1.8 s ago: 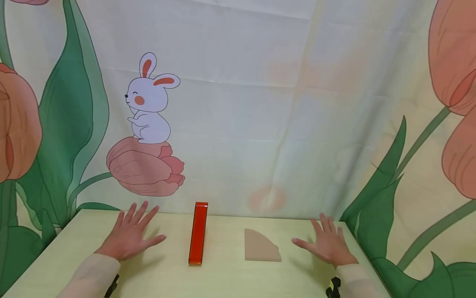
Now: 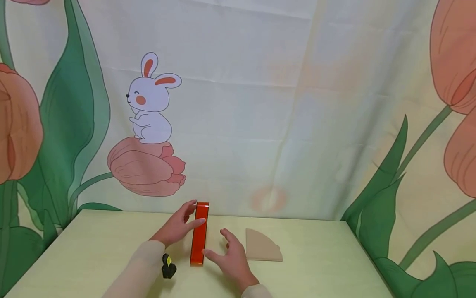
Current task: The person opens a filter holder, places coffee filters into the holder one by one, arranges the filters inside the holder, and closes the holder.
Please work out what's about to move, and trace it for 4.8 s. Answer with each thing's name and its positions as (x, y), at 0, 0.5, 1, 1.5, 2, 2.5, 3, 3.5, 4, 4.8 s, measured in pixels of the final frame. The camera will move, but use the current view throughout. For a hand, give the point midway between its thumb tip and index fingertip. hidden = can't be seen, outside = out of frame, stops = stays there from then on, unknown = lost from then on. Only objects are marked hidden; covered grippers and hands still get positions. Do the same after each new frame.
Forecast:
orange filter holder with translucent lid: (199, 234) (199, 234) (200, 233) (201, 232) (205, 234) (211, 243) (212, 258) (209, 264) (210, 270) (213, 271)
left hand: (200, 203) (204, 204) (207, 205) (207, 204) (207, 208) (204, 224) (204, 243) (203, 249) (205, 255) (207, 255)
right hand: (211, 228) (200, 226) (195, 227) (195, 228) (201, 231) (212, 238) (214, 249) (213, 255) (213, 261) (215, 262)

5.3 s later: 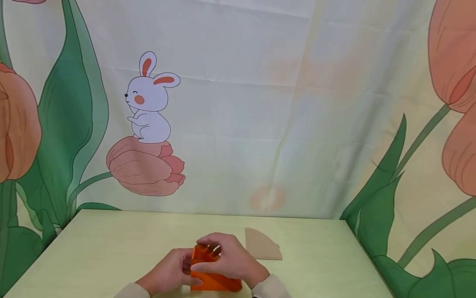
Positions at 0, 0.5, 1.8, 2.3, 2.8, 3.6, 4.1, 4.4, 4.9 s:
right hand: (195, 242) (198, 239) (253, 238) (257, 241) (263, 225) (254, 226) stops

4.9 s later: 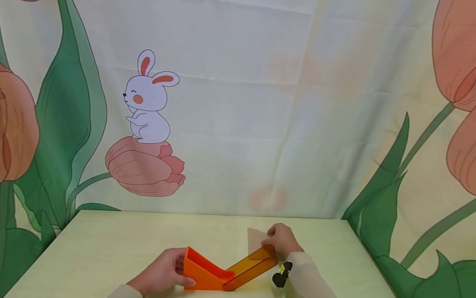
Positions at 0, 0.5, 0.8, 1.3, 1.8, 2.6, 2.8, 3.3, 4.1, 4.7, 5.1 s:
brown paper coffee filter: (257, 240) (257, 240) (257, 240) (257, 240) (256, 239) (257, 238) (256, 237) (258, 237) (261, 236) (263, 230) (257, 226)
right hand: (257, 228) (257, 228) (256, 230) (256, 229) (255, 228) (254, 227) (255, 225) (255, 225) (256, 222) (257, 214) (252, 210)

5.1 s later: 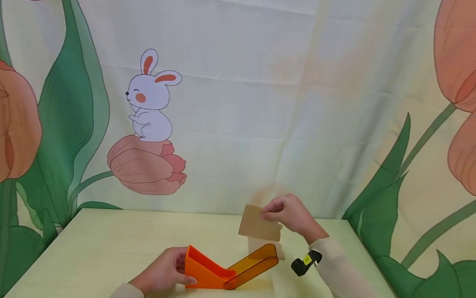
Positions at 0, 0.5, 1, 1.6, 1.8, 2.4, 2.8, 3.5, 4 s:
brown paper coffee filter: (258, 225) (237, 227) (222, 245) (212, 258) (211, 261) (209, 264) stops
right hand: (254, 209) (236, 212) (221, 227) (211, 240) (209, 243) (205, 250) stops

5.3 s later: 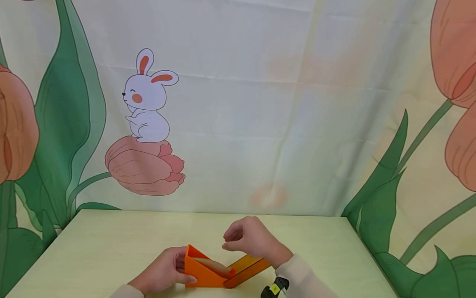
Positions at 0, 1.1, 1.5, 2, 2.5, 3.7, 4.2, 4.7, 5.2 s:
brown paper coffee filter: (260, 241) (260, 241) (260, 241) (255, 237) (257, 236) (258, 234) (258, 233) (263, 232) (266, 227)
right hand: (220, 233) (256, 224) (254, 226) (253, 229) (255, 228) (253, 226) (258, 227) (259, 221) (260, 214)

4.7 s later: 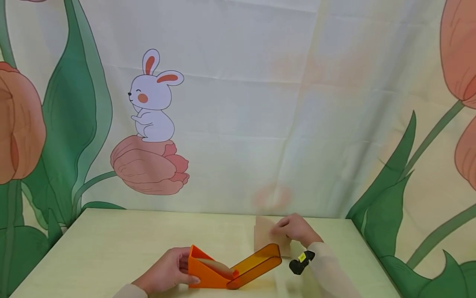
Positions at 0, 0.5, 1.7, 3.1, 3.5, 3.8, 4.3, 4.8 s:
brown paper coffee filter: (269, 233) (271, 228) (233, 232) (212, 256) (211, 257) (210, 260) (209, 263) (209, 265)
right hand: (263, 222) (264, 215) (232, 219) (214, 244) (213, 247) (213, 251) (212, 255) (210, 261)

